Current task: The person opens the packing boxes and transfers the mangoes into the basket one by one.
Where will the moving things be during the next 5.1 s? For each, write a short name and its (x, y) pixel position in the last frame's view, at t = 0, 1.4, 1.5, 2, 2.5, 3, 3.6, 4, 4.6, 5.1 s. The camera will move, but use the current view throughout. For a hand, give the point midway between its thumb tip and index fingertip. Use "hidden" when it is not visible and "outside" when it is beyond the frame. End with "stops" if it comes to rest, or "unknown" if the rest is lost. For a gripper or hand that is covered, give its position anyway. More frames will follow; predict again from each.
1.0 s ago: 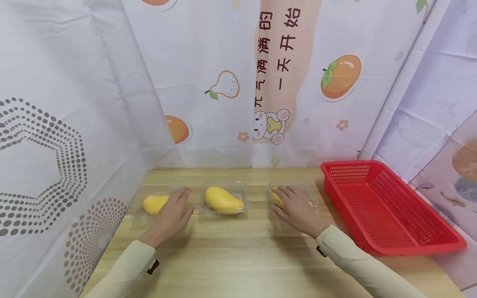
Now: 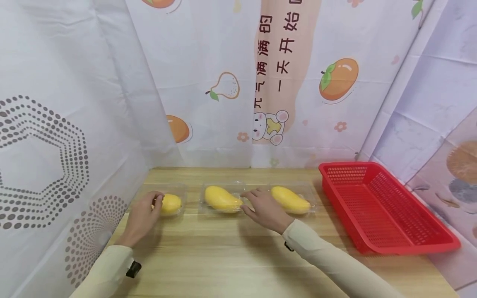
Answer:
left hand: (158, 199) (130, 198) (128, 199) (122, 199) (116, 203) (117, 205) (122, 206) (123, 207) (125, 210) (127, 211)
right hand: (239, 204) (199, 206) (195, 206) (176, 208) (165, 208) (157, 210) (149, 211) (139, 213) (139, 220) (138, 219)

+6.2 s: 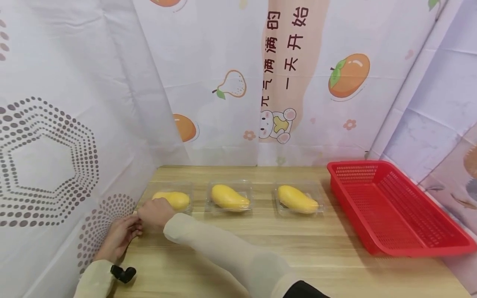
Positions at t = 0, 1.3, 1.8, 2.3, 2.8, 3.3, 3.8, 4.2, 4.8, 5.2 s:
right hand: (139, 222) (137, 224) (138, 221) (137, 217) (138, 223) (152, 210) (168, 210) (174, 210) stops

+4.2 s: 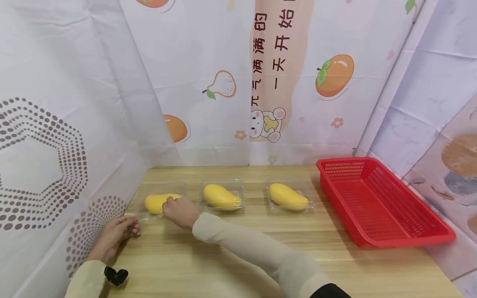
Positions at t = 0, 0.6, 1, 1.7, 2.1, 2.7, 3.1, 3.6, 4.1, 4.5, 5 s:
clear plastic clamshell box: (162, 203) (162, 203) (161, 202) (162, 200) (162, 196) (164, 193) (163, 193) (166, 194) (167, 196) stops
right hand: (165, 210) (165, 210) (165, 207) (164, 189) (168, 179) (174, 170) (180, 172) (191, 179) (190, 183) (187, 186) (187, 188)

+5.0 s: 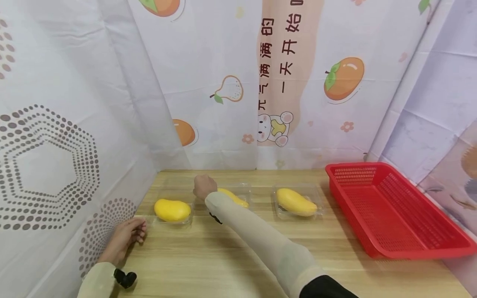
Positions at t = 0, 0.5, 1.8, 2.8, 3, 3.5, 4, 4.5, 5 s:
yellow mango: (172, 210) (172, 210) (172, 210) (171, 209) (170, 209) (170, 210) (169, 207) (169, 202) (169, 200)
right hand: (194, 192) (192, 193) (173, 211) (171, 217) (170, 215) (171, 219) (171, 214) (173, 209) (174, 206)

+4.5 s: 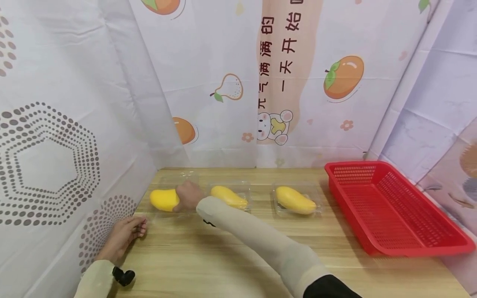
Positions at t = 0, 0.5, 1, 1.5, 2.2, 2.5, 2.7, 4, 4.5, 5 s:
yellow mango: (168, 199) (169, 197) (173, 195) (180, 192) (188, 190) (190, 190) (193, 190) (208, 186) (217, 183) (222, 185)
right hand: (172, 206) (173, 204) (178, 199) (185, 197) (193, 195) (194, 194) (197, 193) (213, 190) (221, 187) (227, 188)

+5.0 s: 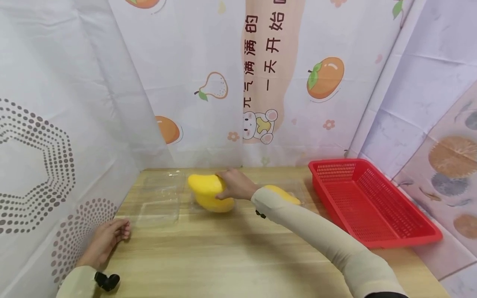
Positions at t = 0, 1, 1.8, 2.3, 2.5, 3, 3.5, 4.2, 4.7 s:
yellow mango: (207, 185) (219, 185) (230, 184) (240, 186) (243, 185) (252, 183) (260, 180) (274, 178) (282, 176)
right hand: (212, 188) (224, 186) (236, 187) (245, 189) (248, 188) (256, 186) (264, 185) (275, 183) (284, 183)

